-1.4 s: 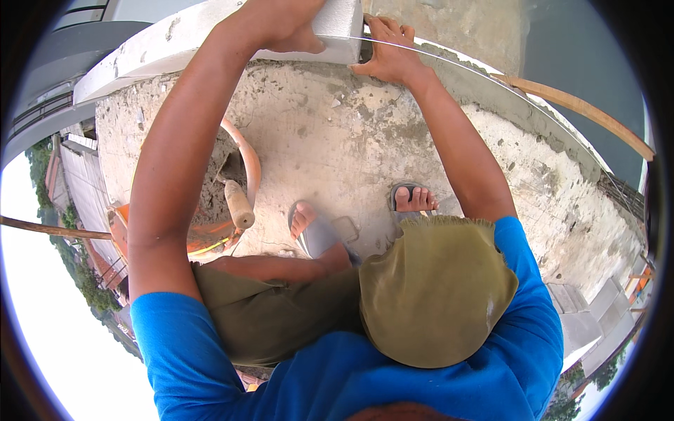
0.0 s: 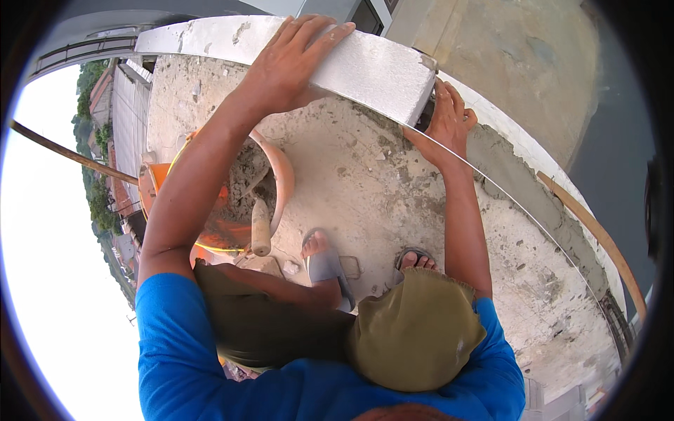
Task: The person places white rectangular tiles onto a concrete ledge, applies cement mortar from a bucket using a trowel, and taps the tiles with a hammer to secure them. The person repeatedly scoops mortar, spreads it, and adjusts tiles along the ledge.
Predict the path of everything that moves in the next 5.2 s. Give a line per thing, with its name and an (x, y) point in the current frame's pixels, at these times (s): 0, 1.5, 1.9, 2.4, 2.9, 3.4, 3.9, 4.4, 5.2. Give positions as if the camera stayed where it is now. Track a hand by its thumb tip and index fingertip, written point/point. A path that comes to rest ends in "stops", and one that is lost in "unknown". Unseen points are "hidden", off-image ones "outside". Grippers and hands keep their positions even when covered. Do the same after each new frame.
white rectangular block: (337, 63) (314, 34) (314, 34) (314, 34) (314, 34) (314, 34) (314, 34) (342, 61) (340, 66)
claw hammer with wooden handle: hidden hidden hidden hidden (224, 128) (107, 161) (386, 192) (375, 177) (372, 156)
orange mortar bucket with yellow and green handle: (240, 195) (238, 180) (221, 182) stops
left hand: (325, 83)/(353, 26) (246, 195)/(246, 176) (243, 167)/(239, 157) (248, 124)/(243, 114) (213, 138)/(211, 137) (73, 184)/(68, 179) (322, 204)/(318, 164) (340, 88)/(388, 30) (336, 87)/(385, 31)
right hand: (401, 126)/(436, 78) (405, 214)/(400, 197) (443, 210)/(442, 191) (478, 228)/(484, 215) (396, 201)/(404, 201) (243, 191)/(257, 143) (397, 239)/(403, 199) (402, 194)/(392, 171) (407, 175)/(393, 150)

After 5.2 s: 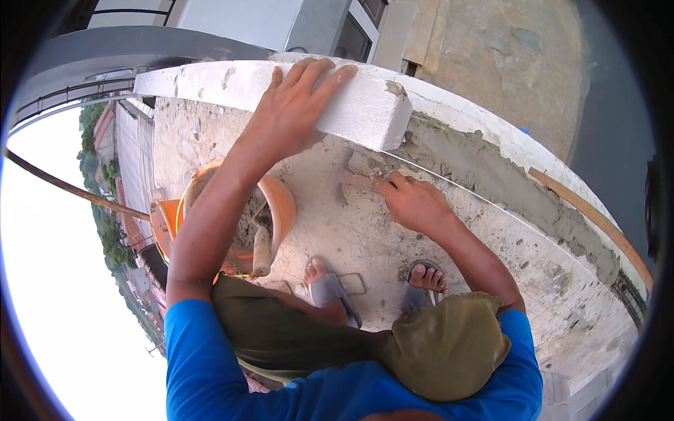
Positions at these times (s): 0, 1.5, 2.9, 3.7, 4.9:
white rectangular block: (324, 101) (306, 95) (306, 87) (289, 77) (310, 92)
claw hammer with wooden handle: (363, 183) (328, 158) (157, 109) (138, 158) (394, 225)
left hand: (319, 125)/(351, 67) (238, 86)/(246, 86) (257, 78)/(247, 96) (253, 79)/(244, 91) (225, 113)/(192, 108)
right hand: (397, 197)/(382, 175) (368, 179)/(350, 160) (211, 84)/(206, 64) (258, 134)/(249, 87) (394, 265)/(379, 250)

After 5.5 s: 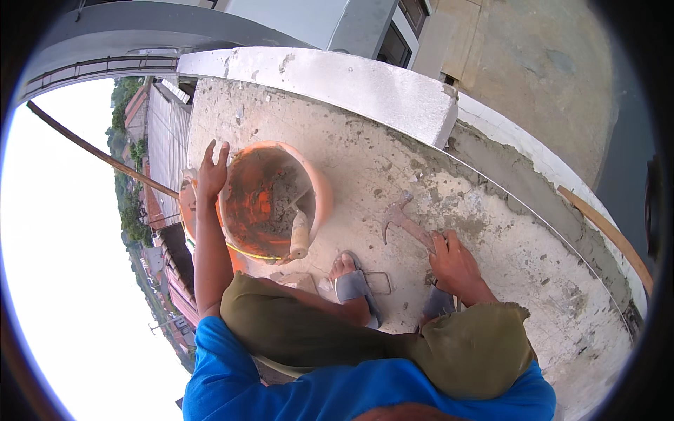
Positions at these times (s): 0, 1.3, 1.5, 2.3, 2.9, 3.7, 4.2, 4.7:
claw hammer with wooden handle: (415, 228) (504, 306) (508, 299) (475, 305) (429, 309) (480, 298) (500, 293) (504, 309)
orange mortar bucket with yellow and green handle: (272, 202) (286, 208) (292, 205) (297, 211) (301, 211) (296, 213) (302, 203) (303, 203)
trowel with wooden handle: (299, 216) (299, 216) (299, 216) (341, 222) (356, 221) (353, 200) stops
left hand: (224, 148)/(211, 146) (208, 182)/(216, 173) (216, 171)/(232, 169) (237, 176)/(251, 185) (242, 172)/(256, 182) (238, 179)/(252, 185) (225, 177)/(228, 162) (227, 166)/(230, 155)
right hand: (434, 261)/(435, 238) (500, 322)/(511, 318) (505, 306)/(516, 300) (373, 254)/(372, 223) (390, 250)/(377, 223) (364, 244)/(371, 238) (513, 291)/(511, 299) (441, 241)/(453, 226)

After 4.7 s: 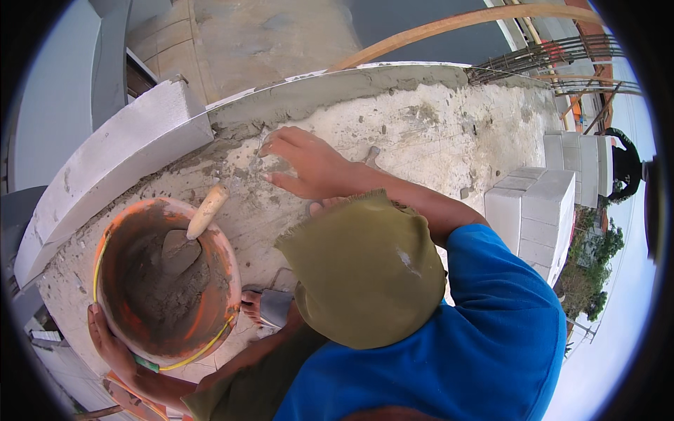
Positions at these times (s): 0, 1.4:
orange mortar bucket with yellow and green handle: (166, 282) (159, 293)
trowel with wooden handle: (193, 234) (203, 254)
left hand: (95, 312)/(92, 306) (102, 292)/(115, 288)
right hand: (272, 181)/(267, 161) (248, 228)/(221, 235)

